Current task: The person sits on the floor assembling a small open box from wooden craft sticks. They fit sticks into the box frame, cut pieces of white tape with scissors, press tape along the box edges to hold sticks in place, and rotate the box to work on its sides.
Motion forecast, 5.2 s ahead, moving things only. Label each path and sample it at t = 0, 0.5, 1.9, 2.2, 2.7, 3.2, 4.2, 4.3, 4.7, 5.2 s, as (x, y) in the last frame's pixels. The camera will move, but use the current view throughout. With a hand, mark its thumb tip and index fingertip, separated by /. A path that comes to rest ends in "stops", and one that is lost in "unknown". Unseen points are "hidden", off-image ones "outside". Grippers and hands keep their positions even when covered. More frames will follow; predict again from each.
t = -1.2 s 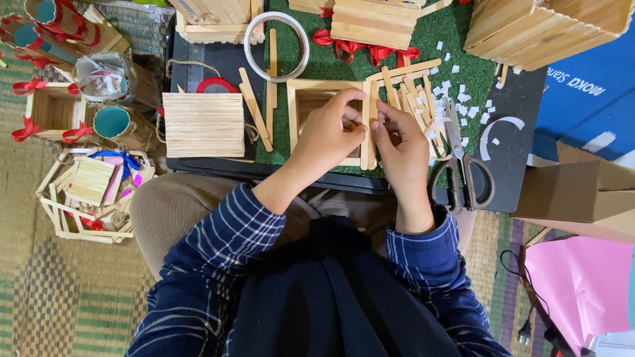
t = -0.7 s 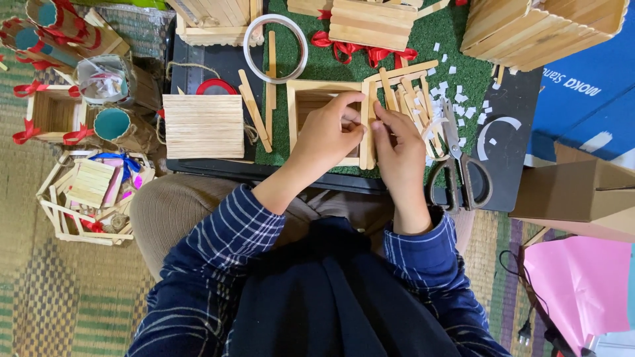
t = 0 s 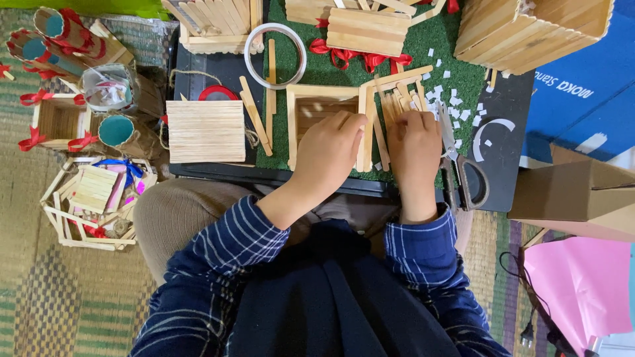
wooden craft stick: hidden (404, 106) (351, 128) stops
wooden craft stick: hidden hidden hidden hidden hidden hidden hidden hidden (396, 121) (348, 129)
left hand: (360, 131)/(367, 121) (370, 128)/(381, 112) (354, 135)/(352, 103) (355, 134)/(351, 101) (354, 133)/(350, 100) (355, 134)/(352, 101) (361, 130)/(361, 122) (365, 133)/(364, 127) (326, 107)/(337, 92) (278, 96)/(274, 73)
right hand: (398, 123)/(400, 122) (403, 125)/(405, 121) (374, 126)/(374, 109) (375, 125)/(374, 108) (375, 127)/(375, 109) (352, 171)/(360, 151) (381, 127)/(387, 120) (379, 126)/(384, 120) (403, 120)/(412, 98) (352, 126)/(363, 101)

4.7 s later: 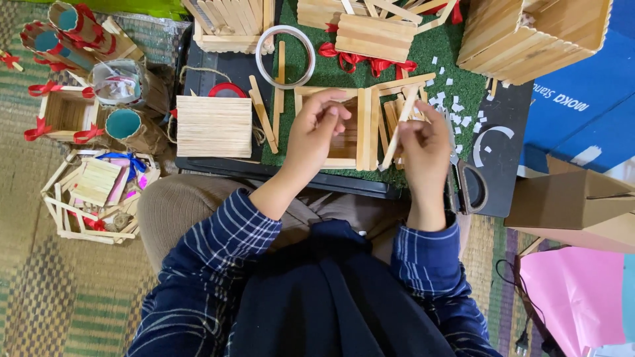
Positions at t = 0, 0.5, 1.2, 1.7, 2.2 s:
wooden craft stick: (400, 127) (354, 131) stops
left hand: (335, 110)/(346, 96) (289, 97)/(288, 75) (356, 122)/(353, 99) (352, 123)/(352, 107) (351, 123)/(354, 107)
right hand: (407, 126)/(415, 105) (358, 129)/(369, 106) (384, 121)/(381, 113) (367, 128)/(371, 118) (367, 128)/(371, 118)

